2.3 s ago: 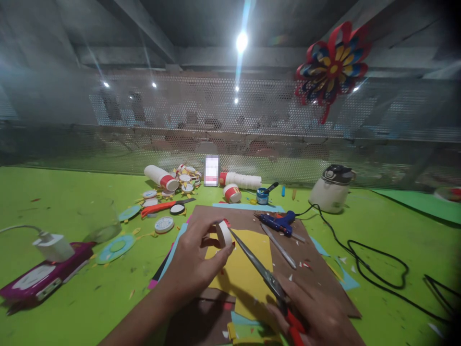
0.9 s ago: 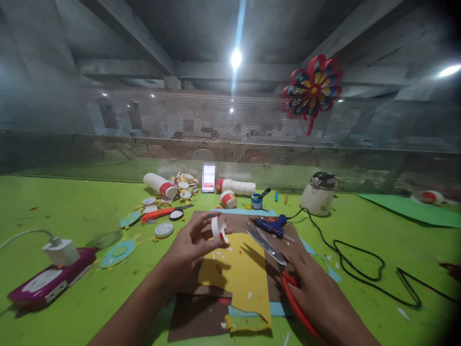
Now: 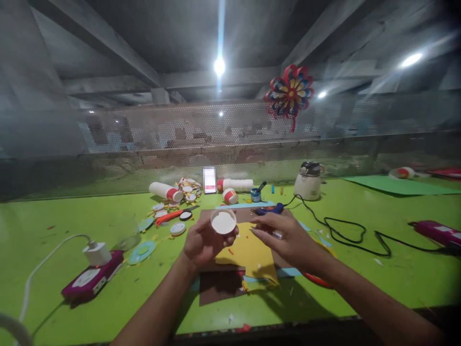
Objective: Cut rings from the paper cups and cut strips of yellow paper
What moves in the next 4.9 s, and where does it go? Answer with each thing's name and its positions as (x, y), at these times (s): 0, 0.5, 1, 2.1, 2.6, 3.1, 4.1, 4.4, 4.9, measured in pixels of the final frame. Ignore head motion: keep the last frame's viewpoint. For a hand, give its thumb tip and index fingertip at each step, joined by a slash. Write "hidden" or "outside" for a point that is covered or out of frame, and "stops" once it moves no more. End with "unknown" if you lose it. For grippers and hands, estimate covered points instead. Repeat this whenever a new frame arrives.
white paper cup base with red trim: (223, 222) (225, 218) (228, 220) (237, 231) (236, 229) stops
left hand: (214, 213)/(232, 215) (216, 210)/(232, 214) (224, 212)/(232, 211) (239, 234)/(236, 229) (237, 234)/(234, 230) (236, 236)/(233, 229) (231, 218)/(242, 223) (232, 222)/(241, 226) (235, 225)/(241, 221)
right hand: (255, 231)/(250, 225) (237, 222)/(234, 225) (236, 227)/(234, 215) (245, 218)/(242, 225) (240, 231)/(241, 231) (241, 230)/(241, 228) stops

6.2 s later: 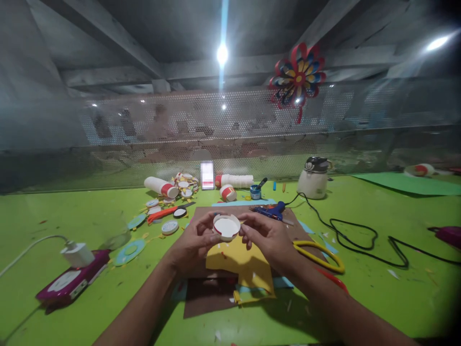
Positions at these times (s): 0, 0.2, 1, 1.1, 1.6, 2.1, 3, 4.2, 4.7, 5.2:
large scissors with red and yellow handles: (291, 247) (291, 247) (288, 251) (288, 251) (290, 252) (304, 264) (300, 277) (297, 277) stops
white paper cup base with red trim: (226, 226) (227, 226) (216, 218) (217, 220) (219, 221) (223, 225) (224, 229) (226, 234) stops
left hand: (221, 239)/(226, 215) (219, 236)/(226, 214) (209, 215)/(217, 205) (210, 216)/(219, 206) (220, 227)/(223, 210) (225, 232)/(230, 210) (227, 237)/(234, 218) (229, 241)/(234, 224) stops
right hand: (241, 228)/(236, 222) (241, 228)/(235, 223) (303, 262)/(295, 259) (305, 264)/(295, 260) (300, 261)/(290, 249) (310, 280)/(289, 253) (297, 297)/(286, 272) (304, 298)/(287, 272) (300, 296)/(282, 272) (304, 300)/(283, 277)

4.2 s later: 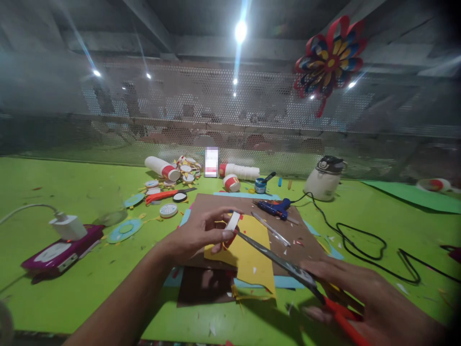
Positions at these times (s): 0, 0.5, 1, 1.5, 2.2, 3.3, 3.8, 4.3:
large scissors with red and yellow handles: (310, 284) (308, 283) (310, 285) (310, 285) (312, 288) (303, 256) (285, 250) (271, 245)
white paper cup base with red trim: (232, 226) (233, 226) (233, 227) (233, 225) (233, 227) (230, 223) (225, 225) (220, 226)
left hand: (235, 235)/(240, 216) (237, 235)/(243, 220) (235, 236)/(244, 217) (235, 237)/(244, 215) (236, 239)/(246, 216) (237, 235)/(239, 210) (227, 231)/(231, 212) (224, 236)/(227, 216)
right hand: (311, 305)/(294, 274) (309, 303)/(290, 274) (313, 308)/(291, 279) (317, 310)/(289, 274) (318, 315)/(294, 280) (303, 268)/(291, 249) unknown

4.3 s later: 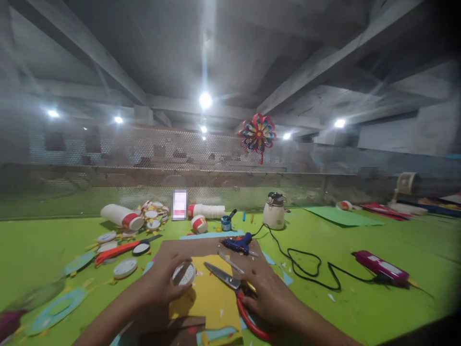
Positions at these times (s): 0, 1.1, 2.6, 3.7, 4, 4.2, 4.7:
large scissors with red and yellow handles: (237, 285) (241, 284) (241, 284) (241, 285) (242, 283) (242, 282) (247, 271)
white paper cup base with red trim: (184, 275) hidden (169, 250) stops
white paper cup base: (125, 268) (125, 268) (125, 268) (169, 251) (179, 251) (176, 256) (175, 264)

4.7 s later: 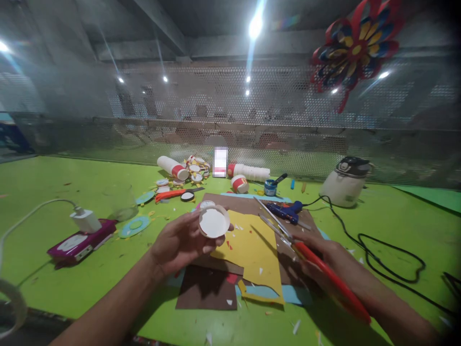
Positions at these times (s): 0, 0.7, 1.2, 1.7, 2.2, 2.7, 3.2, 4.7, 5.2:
large scissors with red and yellow handles: (295, 244) (291, 248) (286, 250) (287, 251) (287, 248) (287, 248) (288, 247) (282, 248) (279, 247)
left hand: (203, 212)/(224, 210) (206, 215)/(229, 214) (208, 215)/(228, 213) (208, 213)/(226, 208) (206, 216)/(226, 206) (206, 211)/(225, 208) (206, 211)/(224, 208) (207, 212)/(222, 204) (221, 227)/(220, 205)
right hand: (298, 255)/(279, 236) (287, 258)/(276, 238) (287, 266)/(274, 243) (287, 265)/(274, 241) (288, 263)/(276, 242) (286, 264)/(276, 241) (286, 263)/(275, 241) (290, 261)/(276, 239) (289, 261)/(278, 241)

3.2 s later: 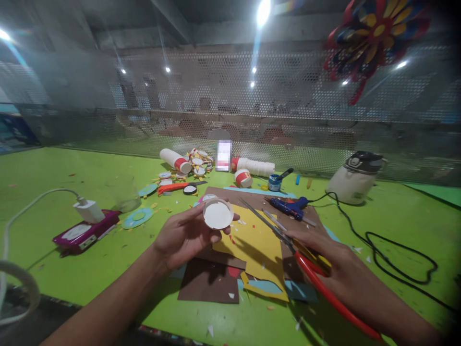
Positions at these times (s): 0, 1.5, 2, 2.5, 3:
large scissors with red and yellow handles: (292, 243) (285, 244) (282, 243) (284, 242) (286, 244)
white paper cup base: (218, 214) (219, 212) (219, 210) (195, 211) (170, 205)
left hand: (209, 204)/(227, 201) (209, 205)/(226, 197) (224, 221)/(223, 199) (197, 216)/(196, 198) (167, 196)/(170, 191)
right hand: (291, 259)/(279, 237) (294, 257)/(280, 235) (293, 257)/(282, 237) (292, 253)/(283, 232) (263, 180)/(264, 175)

